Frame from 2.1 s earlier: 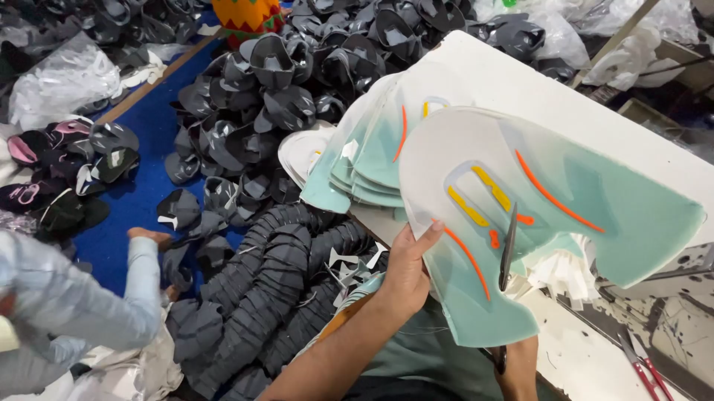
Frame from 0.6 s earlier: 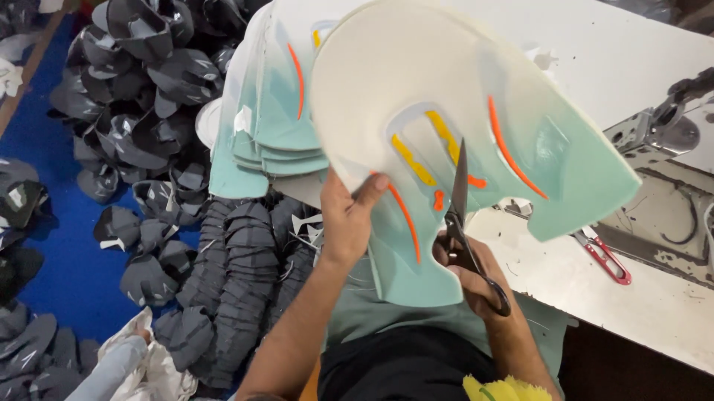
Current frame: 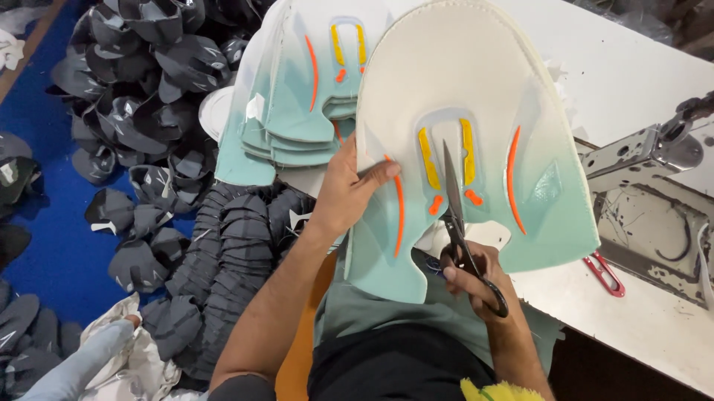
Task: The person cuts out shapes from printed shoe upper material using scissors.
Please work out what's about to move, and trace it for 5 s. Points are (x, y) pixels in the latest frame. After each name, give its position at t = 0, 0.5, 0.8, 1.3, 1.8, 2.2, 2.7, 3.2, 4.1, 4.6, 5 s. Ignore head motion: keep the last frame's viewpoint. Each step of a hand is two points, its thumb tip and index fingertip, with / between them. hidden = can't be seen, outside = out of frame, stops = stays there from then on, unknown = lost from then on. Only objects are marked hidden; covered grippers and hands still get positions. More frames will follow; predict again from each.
large black scissors: (456, 228) (455, 222) (448, 225) (451, 225) (445, 220) (453, 208) (439, 159) (446, 161) (447, 158) (443, 156) (446, 167)
white and mint shoe upper: (452, 150) (451, 158) (445, 162) (448, 179) (441, 174) (449, 187) (448, 184) (474, 173) (467, 145) (442, 142) (449, 163)
left hand: (399, 167)/(390, 127) (400, 174)/(394, 138) (388, 155)/(375, 124) (387, 170)/(383, 137) (386, 157)/(377, 120) (391, 174)/(381, 134) (375, 169)/(368, 135) (380, 175)/(368, 136) (399, 201)/(397, 172) (394, 186)/(388, 160) (396, 181)/(393, 161)
right hand: (450, 273)/(450, 273) (443, 263)/(446, 267) (439, 265)/(432, 268) (436, 264)/(438, 268) (430, 257)/(434, 258) (437, 257)/(448, 253) (428, 252)/(429, 235) (436, 268)/(428, 259) (429, 253)/(428, 244) (442, 257)/(434, 243) (469, 248)/(444, 231)

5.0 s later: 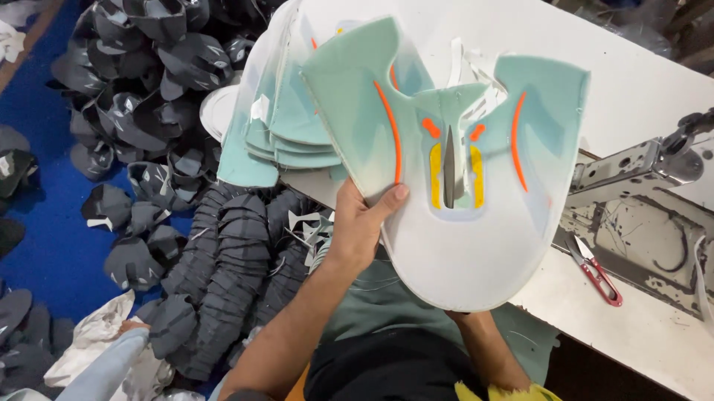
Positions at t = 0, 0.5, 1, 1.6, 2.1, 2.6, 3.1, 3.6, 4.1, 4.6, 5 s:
large black scissors: (450, 178) (459, 201) (457, 217) (445, 194) (438, 162) (453, 219) (480, 218) (475, 211) (457, 210) (454, 193) (463, 200)
white and mint shoe upper: (457, 176) (467, 211) (460, 234) (422, 237) (409, 215) (140, 184) (200, 211) stops
white and mint shoe upper: (301, 84) (301, 84) (301, 84) (301, 84) (301, 84) (301, 84) (365, 70) (362, 60) (369, 78) (417, 125) (416, 147)
left hand: (404, 191)/(401, 171) (413, 216)/(413, 196) (409, 234)/(408, 210) (381, 214)/(390, 189) (349, 205)/(339, 178) (131, 205)/(70, 228) (343, 111)/(290, 81) (306, 102)/(270, 60) (341, 156)/(328, 128) (380, 181)/(379, 160) (387, 199)/(385, 184)
right hand: (469, 260)/(445, 242) (479, 242)/(451, 222) (470, 242)/(450, 221) (464, 241)/(454, 219) (453, 252)/(454, 229) (435, 254)/(434, 260) (459, 251)/(455, 259) (456, 246)/(453, 255) (443, 246)/(442, 257) (431, 271)/(433, 254) (428, 261)/(426, 255)

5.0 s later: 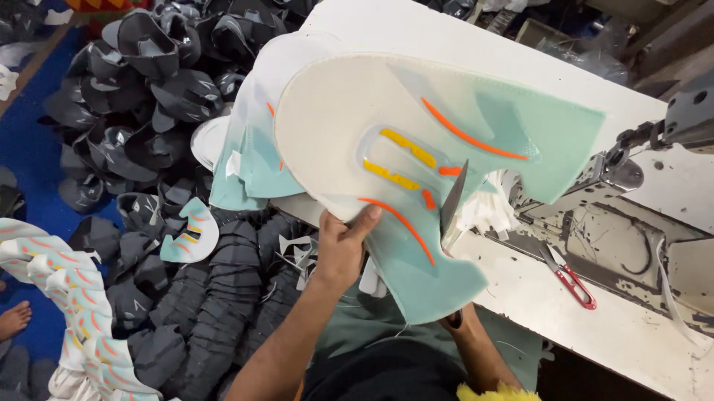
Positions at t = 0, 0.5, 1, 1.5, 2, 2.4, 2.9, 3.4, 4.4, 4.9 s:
large black scissors: (452, 208) (448, 239) (442, 240) (440, 237) (430, 243) (432, 241) (437, 201) (415, 179) (416, 188) (420, 197)
white and mint shoe upper: (402, 162) (423, 167) (433, 175) (432, 184) (430, 200) (431, 201) (437, 215) (433, 202) (443, 200) (442, 201)
left hand: (377, 212)/(375, 197) (381, 203)/(383, 189) (381, 195)/(382, 178) (381, 199)/(385, 181) (385, 187)/(375, 159) (386, 191)/(375, 155) (393, 189)/(388, 163) (369, 213)/(371, 195) (368, 215)/(357, 185) (374, 210)/(366, 179)
right hand: (421, 270)/(420, 264) (440, 279)/(437, 272) (441, 288)/(441, 283) (433, 281)/(435, 280) (425, 280)/(418, 280) (424, 279)/(421, 281) (426, 268)/(424, 246) (418, 268)/(413, 264) (419, 274)/(416, 264) (418, 276)/(416, 262)

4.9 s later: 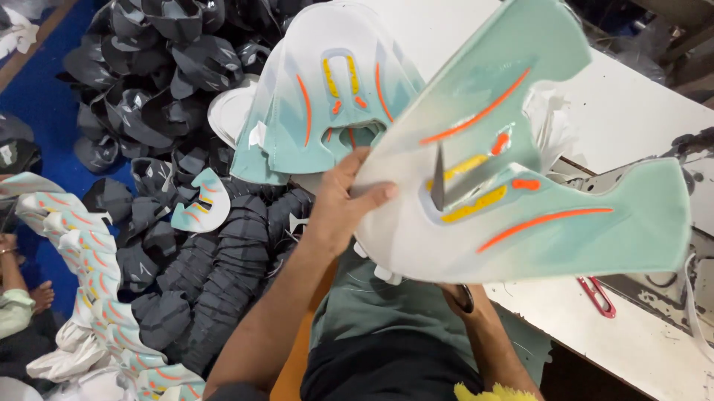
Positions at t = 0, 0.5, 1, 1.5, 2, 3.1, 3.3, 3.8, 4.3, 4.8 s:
large black scissors: (438, 184) (439, 172) (449, 182) (449, 185) (460, 197) (454, 189) (454, 182) (446, 204) (463, 208) (434, 220)
white and mint shoe upper: (471, 187) (445, 156) (456, 185) (457, 196) (464, 217) (430, 231) (440, 236) (139, 127) (203, 201) (203, 201)
left hand: (395, 192)/(390, 160) (395, 178)/(391, 156) (406, 200)/(402, 179) (407, 210)/(407, 194) (414, 222)/(417, 206) (393, 208)/(402, 192) (401, 218)/(406, 195) (126, 156)/(104, 155) (330, 120)/(274, 98) (323, 143)/(305, 116)
right hand: (430, 265)/(429, 250) (433, 270)/(431, 260) (446, 248)/(448, 220) (459, 237)/(440, 217) (452, 241)/(439, 224) (446, 253)/(440, 242) (445, 256)/(438, 246) (429, 243)/(431, 250) (445, 240)/(443, 249) (420, 253)/(418, 257)

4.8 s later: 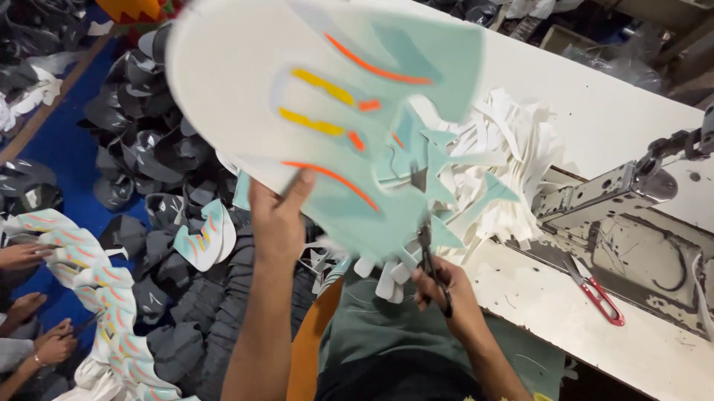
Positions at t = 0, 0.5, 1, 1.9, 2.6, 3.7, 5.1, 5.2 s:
large black scissors: (425, 239) (445, 206) (443, 219) (441, 243) (434, 242) (430, 216) (429, 193) (428, 192)
white and mint shoe upper: (318, 106) (386, 147) (396, 159) (431, 179) (429, 192) (424, 220) (442, 206) (444, 200)
left hand: (308, 173)/(291, 149) (371, 208)/(366, 187) (379, 214)/(382, 199) (382, 202)/(386, 178) (385, 184)/(376, 152) (384, 208)/(378, 177) (379, 232)/(375, 207) (379, 232)/(376, 205)
right hand: (413, 272)/(412, 276) (427, 284)/(427, 272) (451, 265)/(442, 258) (439, 288)/(436, 284) (429, 282)/(420, 284) (416, 279)/(414, 269) (429, 289)/(427, 274) (429, 289)/(425, 276)

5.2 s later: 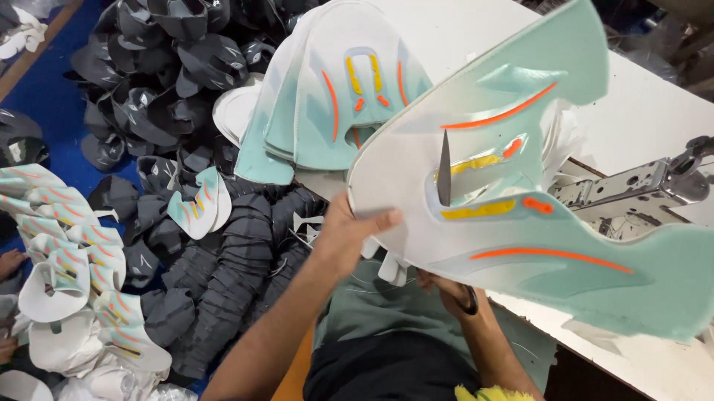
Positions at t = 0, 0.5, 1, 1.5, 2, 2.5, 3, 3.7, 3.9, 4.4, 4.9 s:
large black scissors: (444, 178) (445, 168) (444, 174) (445, 181) (458, 197) (458, 200) (455, 193) (452, 197) (440, 183) (452, 219) (463, 222)
white and mint shoe upper: (477, 187) (458, 157) (451, 163) (452, 187) (462, 209) (462, 223) (433, 236) (423, 246) (418, 240) (199, 154) (235, 202)
left hand: (398, 216)/(395, 188) (396, 200)/(396, 183) (403, 196)/(401, 183) (405, 194)/(409, 179) (417, 211)/(420, 196) (417, 220)/(421, 208) (399, 214)/(405, 191) (394, 220)/(405, 199) (380, 218)/(381, 192) (206, 155)/(148, 144) (330, 121)/(300, 97)
right hand: (436, 277)/(433, 263) (434, 271)/(428, 260) (449, 269)/(438, 259) (428, 261)/(424, 254) (429, 242)/(421, 226) (450, 248)/(440, 225) (446, 252)/(440, 238) (437, 263)/(439, 259) (431, 263)/(434, 262) (436, 255)/(436, 264) (443, 256)/(441, 265)

